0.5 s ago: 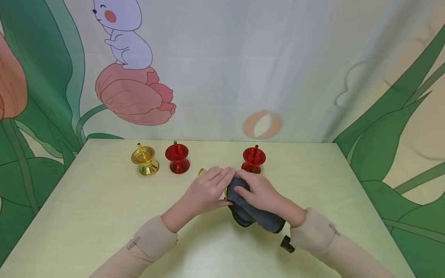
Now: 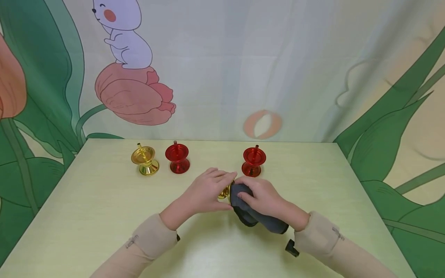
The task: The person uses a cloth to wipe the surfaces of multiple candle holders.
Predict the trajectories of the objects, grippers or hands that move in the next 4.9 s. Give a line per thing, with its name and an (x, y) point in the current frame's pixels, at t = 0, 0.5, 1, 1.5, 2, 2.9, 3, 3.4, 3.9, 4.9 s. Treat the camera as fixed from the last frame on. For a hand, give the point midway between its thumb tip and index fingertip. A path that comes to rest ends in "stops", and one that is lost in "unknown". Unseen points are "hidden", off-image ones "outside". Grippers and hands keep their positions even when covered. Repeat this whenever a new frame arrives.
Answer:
left hand: (234, 188) (234, 187) (234, 186) (234, 189) (234, 189) (235, 192) (233, 192) (232, 193) (225, 191) (230, 185)

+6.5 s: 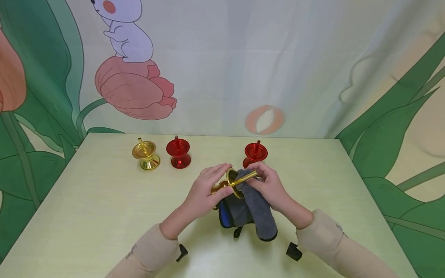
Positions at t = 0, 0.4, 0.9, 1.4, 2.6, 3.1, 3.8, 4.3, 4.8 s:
gold candle holder: (227, 186) (228, 191) (227, 183) (227, 186) (226, 183) (225, 181) (228, 194) (219, 175) (221, 173)
dark gray cloth: (250, 207) (252, 208) (250, 206) (252, 205) (254, 203) (252, 204) (253, 191) (248, 189) (241, 201)
left hand: (232, 174) (229, 167) (237, 178) (234, 173) (233, 176) (236, 178) (235, 185) (220, 164) (222, 163)

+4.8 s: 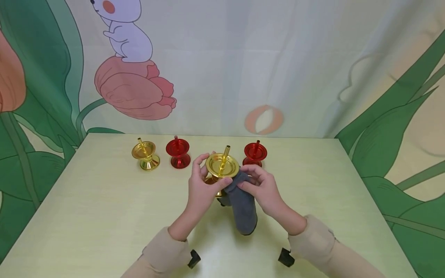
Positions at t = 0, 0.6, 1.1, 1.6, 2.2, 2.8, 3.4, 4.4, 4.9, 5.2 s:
gold candle holder: (220, 173) (225, 179) (227, 176) (227, 178) (231, 173) (230, 181) (232, 171) (233, 170) (231, 174) (231, 177)
dark gray cloth: (241, 201) (245, 203) (246, 200) (248, 202) (251, 197) (253, 202) (253, 197) stops
left hand: (221, 163) (225, 164) (223, 160) (223, 162) (225, 162) (229, 166) (229, 163) (228, 158) (231, 163) (230, 163)
right hand: (238, 174) (241, 171) (244, 169) (245, 170) (247, 168) stops

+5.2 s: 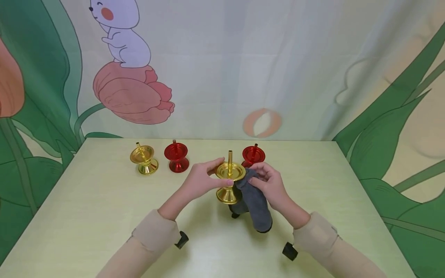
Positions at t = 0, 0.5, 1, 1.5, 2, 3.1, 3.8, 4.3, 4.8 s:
gold candle holder: (229, 180) (222, 163) (222, 159) (221, 159) (218, 158) stops
red candle holder: (177, 157) (177, 157) (177, 157) (177, 157) (177, 157) (177, 157) (179, 159) (181, 163) (202, 178)
dark gray cloth: (253, 201) (257, 199) (261, 203) (260, 204) (260, 204) (260, 207) (258, 208) (259, 197) (253, 187)
left hand: (229, 166) (221, 153) (223, 151) (221, 152) (219, 152) (178, 147) (181, 151) (184, 154) (206, 166)
right hand: (247, 172) (257, 172) (260, 176) (259, 178) (259, 178) (257, 180) (256, 181) (260, 171) (257, 163)

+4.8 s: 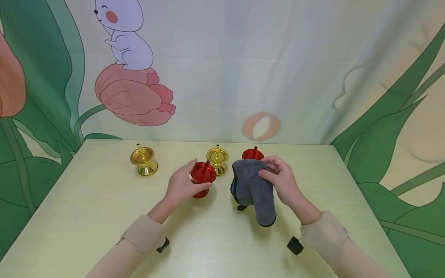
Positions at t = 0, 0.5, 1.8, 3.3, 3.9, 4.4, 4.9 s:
red candle holder: (202, 179) (216, 192) (219, 186) (220, 184) (215, 182) (221, 191) (225, 189)
dark gray cloth: (253, 189) (249, 184) (242, 196) (246, 192) (250, 207) (253, 211) (254, 209)
left hand: (206, 168) (223, 181) (228, 178) (230, 179) (231, 183) (232, 186) (233, 186)
right hand: (256, 165) (248, 160) (240, 171) (236, 176) (236, 176) (238, 182) (240, 178)

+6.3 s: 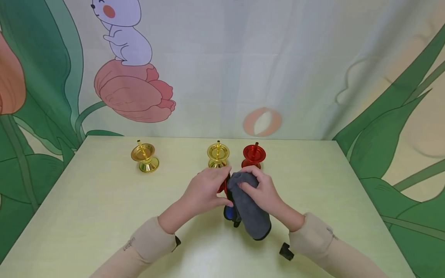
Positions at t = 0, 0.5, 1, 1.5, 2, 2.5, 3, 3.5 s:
red candle holder: (222, 187) (216, 189) (219, 188) (213, 179) (218, 187) (220, 192) (219, 194) (221, 185)
left hand: (232, 183) (229, 182) (229, 183) (219, 176) (226, 182) (230, 185) (226, 178) (230, 181)

